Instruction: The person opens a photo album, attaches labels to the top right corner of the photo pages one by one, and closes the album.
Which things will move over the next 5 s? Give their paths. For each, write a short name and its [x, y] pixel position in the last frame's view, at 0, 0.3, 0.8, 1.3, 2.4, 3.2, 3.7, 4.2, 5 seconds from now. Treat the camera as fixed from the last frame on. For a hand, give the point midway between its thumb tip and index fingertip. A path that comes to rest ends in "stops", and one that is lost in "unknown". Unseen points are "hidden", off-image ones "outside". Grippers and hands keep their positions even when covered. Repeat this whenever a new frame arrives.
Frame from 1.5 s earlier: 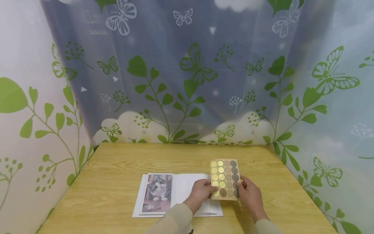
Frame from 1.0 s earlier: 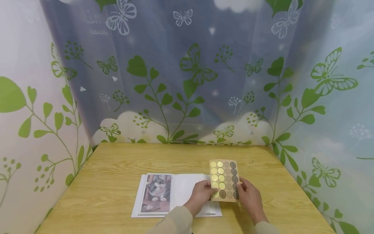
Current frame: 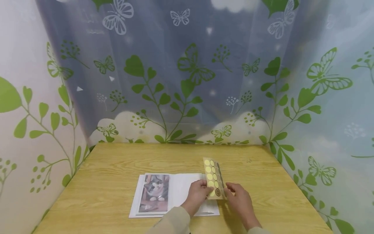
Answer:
sheet of round gold stickers: [214, 179] [212, 177] [211, 177] [210, 178] [209, 178] [207, 177] [207, 178] [208, 178] [213, 181]
right hand: [224, 182] [216, 185] [214, 187] [213, 187] [213, 187] [213, 187] [215, 187] [216, 187] [225, 181]

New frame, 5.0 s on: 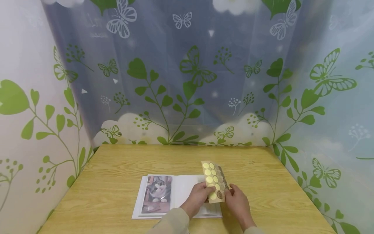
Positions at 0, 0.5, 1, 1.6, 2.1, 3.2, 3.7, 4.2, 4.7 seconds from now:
sheet of round gold stickers: [216, 182] [222, 182] [221, 182] [215, 180] [214, 185] [216, 182] [216, 183] [219, 187] [223, 190]
right hand: [227, 183] [233, 179] [233, 181] [214, 190] [214, 190] [219, 190] [223, 188] [230, 185] [231, 185]

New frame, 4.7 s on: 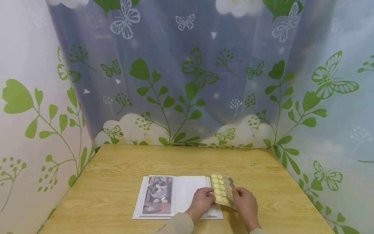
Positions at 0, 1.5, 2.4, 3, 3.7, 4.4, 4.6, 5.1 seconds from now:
round gold sticker: [232, 190] [215, 188] [202, 185] [191, 181] [183, 177] [179, 174] [176, 175] [172, 176]
left hand: [214, 191] [193, 188] [167, 192] [162, 197] stops
right hand: [231, 186] [217, 184] [204, 181] [193, 177] [185, 174] [179, 171] [177, 171] [174, 172]

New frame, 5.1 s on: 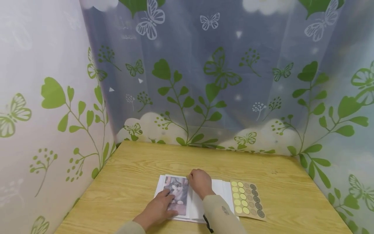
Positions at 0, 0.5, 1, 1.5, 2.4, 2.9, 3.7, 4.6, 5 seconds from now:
right hand: [190, 173] [187, 176] [187, 179] [185, 182] [184, 183] [186, 183] [184, 180] stops

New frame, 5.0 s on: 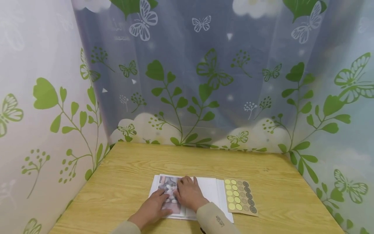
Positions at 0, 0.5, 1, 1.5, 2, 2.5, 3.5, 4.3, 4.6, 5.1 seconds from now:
right hand: [177, 181] [179, 183] [179, 181] [179, 179] [178, 179] [177, 180] [179, 181] [190, 186] [194, 185] [205, 185]

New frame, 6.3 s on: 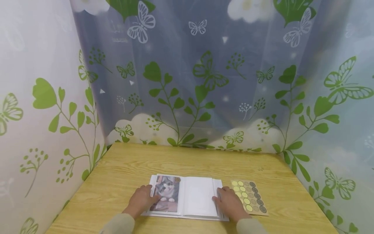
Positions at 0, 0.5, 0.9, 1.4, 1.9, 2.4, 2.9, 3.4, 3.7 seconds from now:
left hand: [156, 188] [156, 192] [154, 192] [154, 188] [154, 188] [153, 185] [156, 185] [164, 173] [177, 170]

